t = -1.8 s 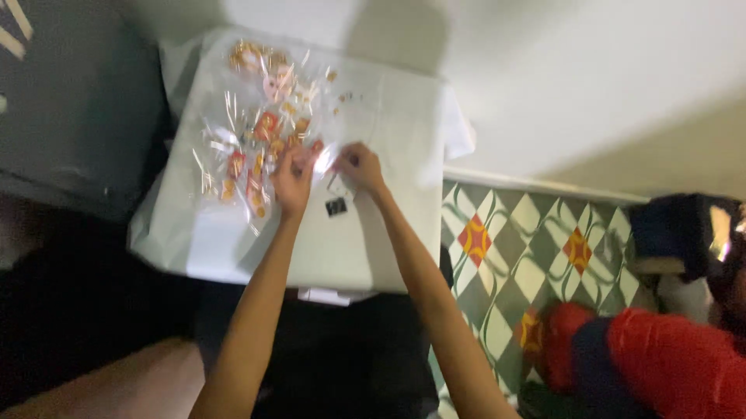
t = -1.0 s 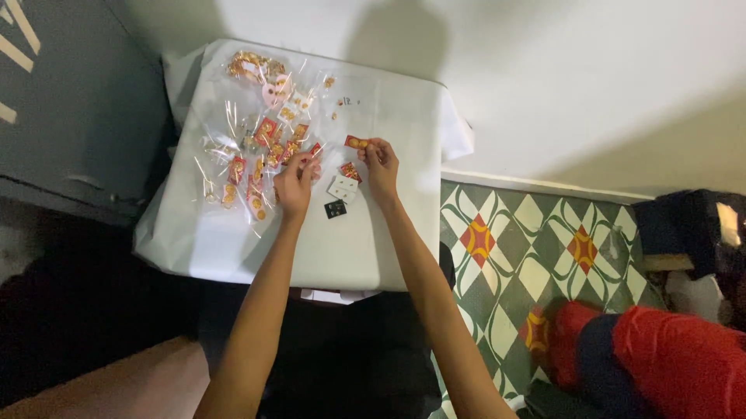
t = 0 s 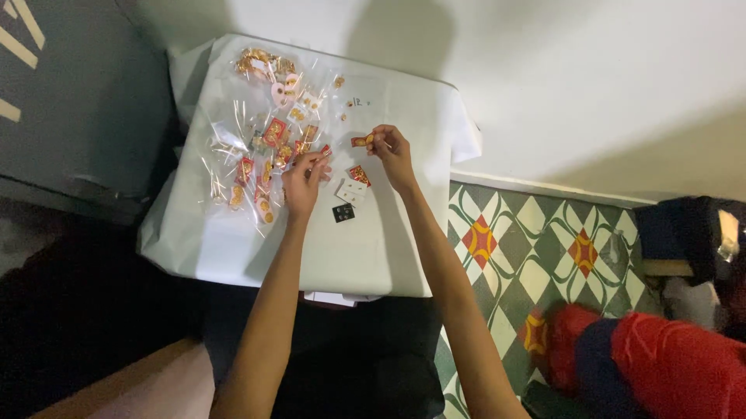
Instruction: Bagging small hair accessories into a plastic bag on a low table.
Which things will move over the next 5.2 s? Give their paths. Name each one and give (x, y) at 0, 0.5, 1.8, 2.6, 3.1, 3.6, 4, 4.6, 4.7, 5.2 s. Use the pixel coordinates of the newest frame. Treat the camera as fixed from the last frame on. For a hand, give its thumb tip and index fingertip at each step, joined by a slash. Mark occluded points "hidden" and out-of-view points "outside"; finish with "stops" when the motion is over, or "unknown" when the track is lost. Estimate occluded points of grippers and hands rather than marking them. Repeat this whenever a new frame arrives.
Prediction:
red card with gold accessory: (364, 141) (360, 145) (352, 146) (335, 160) (328, 168) (318, 170) (314, 172) (295, 142) (291, 142) (287, 139)
small clear plastic bag: (332, 166) (330, 167) (326, 168) (329, 169) (328, 171) (323, 170) (321, 171) (298, 134) (295, 133) (290, 132)
left hand: (325, 160)/(326, 158) (324, 160)/(327, 159) (332, 164)/(331, 158) (334, 166)/(329, 157) (341, 169)/(332, 156) (343, 166)/(332, 155) (336, 163)/(328, 154) (344, 165)/(334, 165) stops
right hand: (375, 135)/(373, 130) (376, 137)/(373, 133) (365, 133)/(360, 132) (347, 151)/(348, 157) (345, 158)/(343, 160) (340, 149)/(341, 151) (348, 153)/(356, 136) (308, 115)/(314, 106) (309, 116)/(312, 107) (303, 115)/(305, 99)

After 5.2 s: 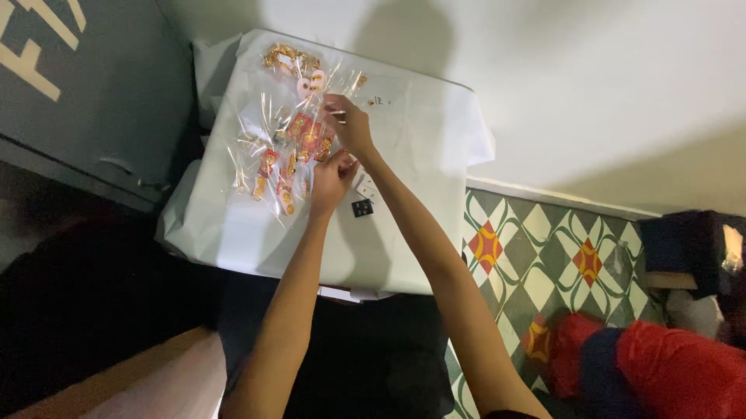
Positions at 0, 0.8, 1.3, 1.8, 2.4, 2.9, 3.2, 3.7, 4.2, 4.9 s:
red card with gold accessory: (346, 150) (345, 149) (345, 148) (345, 147) (342, 148) (348, 148) (344, 151) (379, 139) (385, 133) (362, 144)
small clear plastic bag: hidden hidden (433, 141) (438, 135) (377, 152) (363, 155) (351, 160) stops
left hand: (361, 164)/(354, 163) (351, 154)/(348, 156) (341, 149)/(338, 155) (345, 152)/(341, 158) (354, 157)/(346, 158) (342, 151)/(344, 152) (342, 155)/(341, 157) (345, 159)/(338, 154) (352, 160)/(344, 157) (354, 161)/(346, 158)
right hand: (322, 112)/(326, 96) (413, 141)/(427, 131) (413, 146)/(421, 140) (432, 135)/(433, 133) (397, 135)/(394, 133) (369, 137)/(364, 134) (348, 153)/(346, 141) (386, 139)/(388, 138) (395, 130)/(395, 126) (362, 138)/(364, 133)

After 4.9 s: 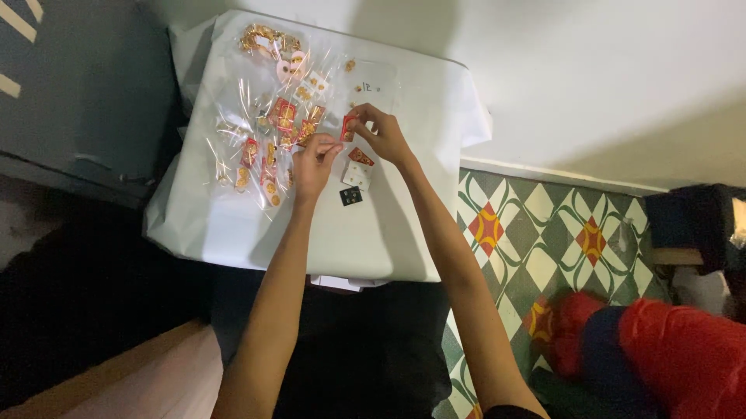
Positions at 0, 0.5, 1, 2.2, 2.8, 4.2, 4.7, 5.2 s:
red card with gold accessory: (349, 128) (347, 134) (344, 136) (341, 152) (336, 156) (300, 128) stops
small clear plastic bag: (337, 151) (340, 152) (341, 152) (340, 150) (338, 152) (297, 119) (299, 128) (299, 128)
left hand: (342, 147)/(334, 143) (343, 149)/(334, 141) (343, 148)/(331, 138) (335, 142)/(325, 135) (335, 141)/(325, 134) (353, 155)/(343, 151) stops
right hand: (348, 122)/(350, 117) (350, 123)/(351, 119) (348, 120)/(349, 115) (344, 133)/(348, 131) (344, 137)/(349, 143) (304, 104)/(292, 81) (393, 119)/(392, 111) (411, 126)/(415, 123)

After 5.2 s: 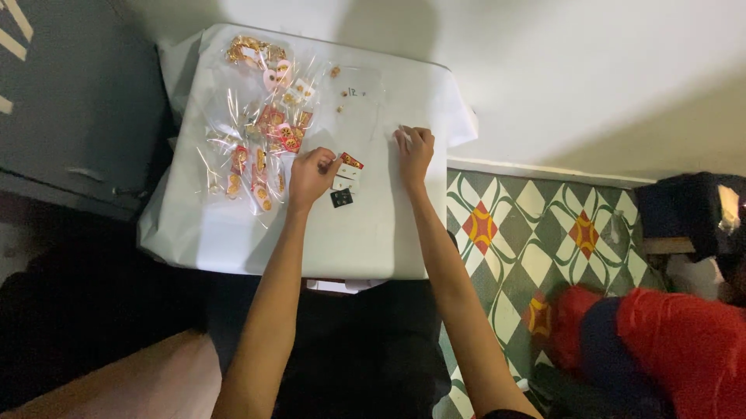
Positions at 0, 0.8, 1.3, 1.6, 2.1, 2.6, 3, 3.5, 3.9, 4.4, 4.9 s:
red card with gold accessory: (351, 161) (351, 161) (351, 161) (351, 161) (351, 161) (351, 161) (351, 161) (351, 161) (351, 161) (360, 143) (364, 136)
small clear plastic bag: (403, 132) (338, 159) (334, 154) (349, 134) (343, 144) (335, 162) (335, 165) (337, 160) (337, 167) (332, 159) (336, 156)
left hand: (342, 161)/(332, 161) (330, 156)/(325, 154) (323, 150)/(324, 154) (316, 147)/(320, 153) (319, 150)/(321, 142) (337, 157)/(323, 144) (339, 163)/(325, 145) (338, 162)/(321, 154) (335, 161)/(326, 157) stops
right hand: (397, 130)/(402, 126) (345, 149)/(339, 142) (350, 146)/(341, 141) (353, 143)/(350, 139) (356, 142)/(357, 142) (343, 155)/(350, 151) (338, 158)/(346, 155) (352, 147)/(351, 146) (344, 162)/(344, 156) (373, 136)/(368, 135) (379, 133)/(374, 129)

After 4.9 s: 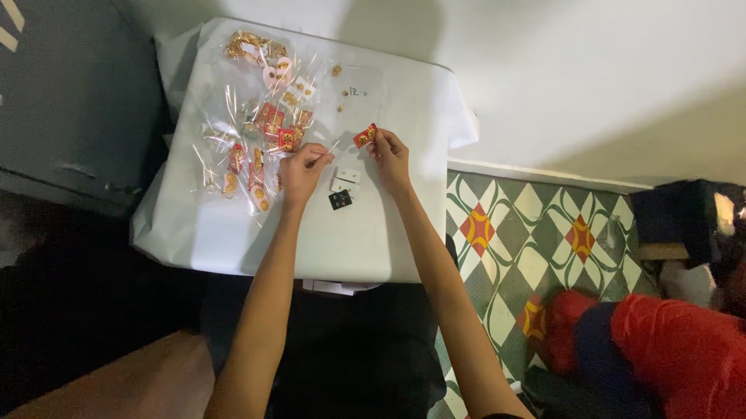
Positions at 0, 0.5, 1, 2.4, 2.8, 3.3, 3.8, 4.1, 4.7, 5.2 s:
red card with gold accessory: (365, 136) (357, 139) (346, 151) (333, 164) (334, 168) (339, 164) (335, 167) (334, 168) (341, 159) (333, 164)
left hand: (333, 157)/(326, 155) (336, 159)/(329, 155) (334, 158)/(330, 154) (335, 156)/(327, 149) (336, 158)/(328, 149) (340, 165)/(332, 152) (339, 161)/(330, 151) (338, 161)/(330, 150) (330, 150)/(324, 145) (303, 142)/(305, 145)
right hand: (379, 133)/(374, 129) (370, 134)/(364, 132) (354, 146)/(351, 143) (348, 149)/(343, 155) (343, 155)/(345, 157) (351, 144)/(347, 149) (349, 147)/(344, 155) (349, 148)/(344, 155) (357, 145)/(367, 130) (344, 151)/(346, 142)

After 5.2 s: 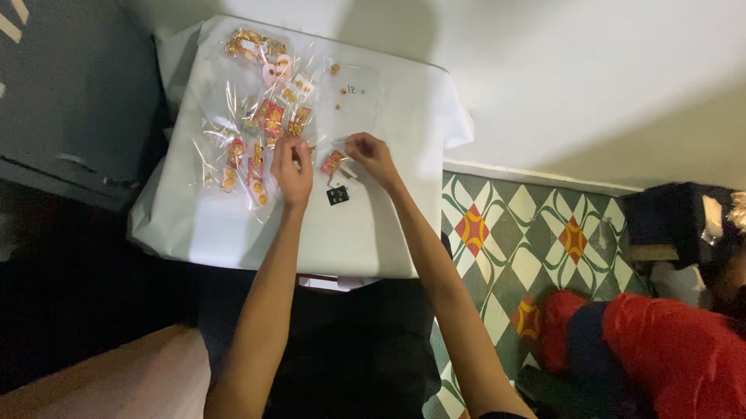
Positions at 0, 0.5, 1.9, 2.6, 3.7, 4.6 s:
red card with gold accessory: (332, 163) (314, 144) (294, 132) stops
small clear plastic bag: (336, 159) (317, 138) (298, 127) stops
left hand: (304, 140)/(306, 143) (347, 167)/(336, 168) (313, 140)/(302, 132) (320, 145)/(314, 129) (331, 146)/(326, 138) (331, 150)/(330, 145)
right hand: (343, 151)/(346, 142) (325, 133)/(325, 122) (317, 118)/(312, 98) (392, 107)/(392, 99) (405, 133)/(408, 131) (404, 124)/(412, 123)

